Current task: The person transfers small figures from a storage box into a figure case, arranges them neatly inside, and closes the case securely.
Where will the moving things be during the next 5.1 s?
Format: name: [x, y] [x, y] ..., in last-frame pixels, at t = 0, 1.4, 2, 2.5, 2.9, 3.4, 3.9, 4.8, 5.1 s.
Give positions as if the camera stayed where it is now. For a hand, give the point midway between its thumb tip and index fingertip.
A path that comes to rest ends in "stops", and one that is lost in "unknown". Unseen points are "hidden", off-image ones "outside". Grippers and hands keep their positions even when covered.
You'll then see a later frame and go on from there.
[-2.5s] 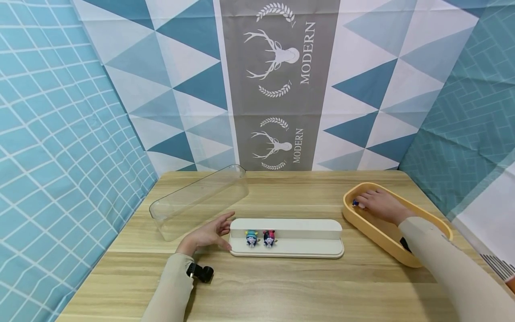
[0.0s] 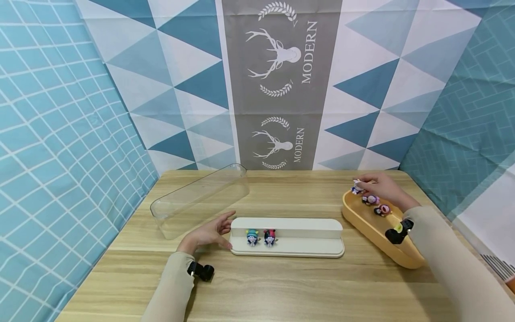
white-hatted figurine: [357, 188] [332, 194] [315, 205] [304, 214] [295, 222] [292, 233] [289, 238] [286, 241] [286, 240]
right hand: [354, 182] [327, 190] [310, 201] [296, 210] [290, 219] [286, 229] [283, 236] [279, 243] [278, 243]

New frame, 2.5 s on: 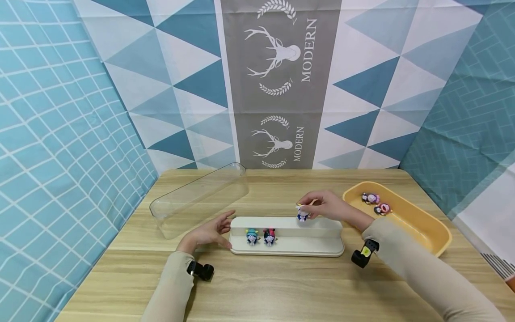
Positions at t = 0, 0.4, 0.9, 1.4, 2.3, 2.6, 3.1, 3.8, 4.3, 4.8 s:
white-hatted figurine: [303, 213] [295, 222] [291, 232] [289, 237] stops
right hand: [296, 209] [289, 219] [285, 229] [282, 236] [278, 242] [278, 242] [277, 240] [278, 237] [286, 231] [296, 225]

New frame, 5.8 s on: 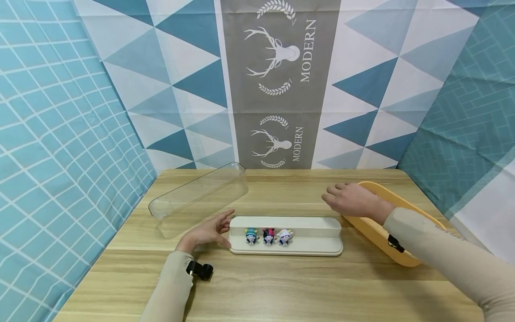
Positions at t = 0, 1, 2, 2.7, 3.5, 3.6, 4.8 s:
pink-hatted figurine: [380, 209] [380, 209] [380, 209] [380, 209] [379, 210] [379, 210] [369, 191]
right hand: [325, 202] [353, 193] [374, 205] [377, 208] [378, 208] [378, 208] [366, 192]

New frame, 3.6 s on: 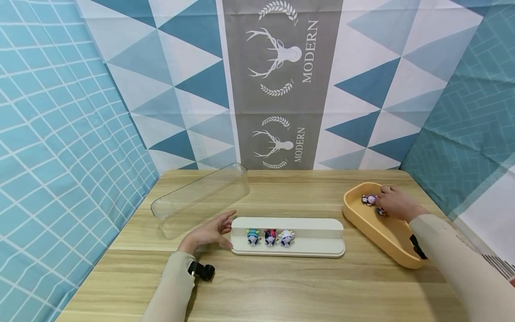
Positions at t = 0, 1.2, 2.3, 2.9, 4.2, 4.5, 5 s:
pink-hatted figurine: [381, 211] [372, 191] [359, 179] [350, 180] [321, 210] [315, 219] [309, 233]
right hand: [381, 209] [368, 193] [357, 172] [348, 177] [316, 209] [309, 220] [302, 235]

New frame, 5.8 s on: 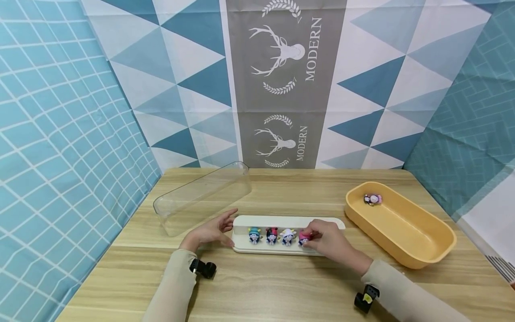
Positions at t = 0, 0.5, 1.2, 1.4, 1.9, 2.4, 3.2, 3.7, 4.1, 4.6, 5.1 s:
right hand: [298, 244] [299, 242] [298, 239] [298, 239] [303, 233] [312, 219] [338, 198] [355, 193] [362, 194] [367, 199] [371, 201]

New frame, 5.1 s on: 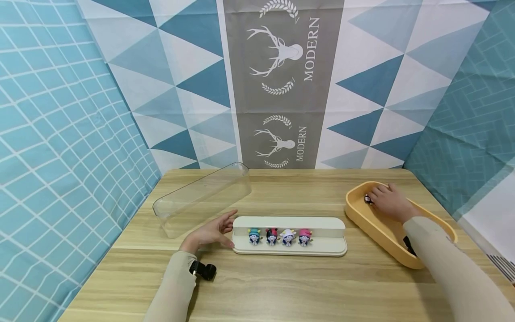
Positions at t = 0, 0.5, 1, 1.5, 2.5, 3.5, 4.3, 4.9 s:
purple-hatted figurine: [369, 198] [369, 199] [370, 201] [372, 195] [370, 181] [356, 175] [345, 184] [342, 190]
right hand: [371, 201] [371, 200] [371, 201] [370, 196] [365, 180] [357, 174] [342, 183] [339, 189]

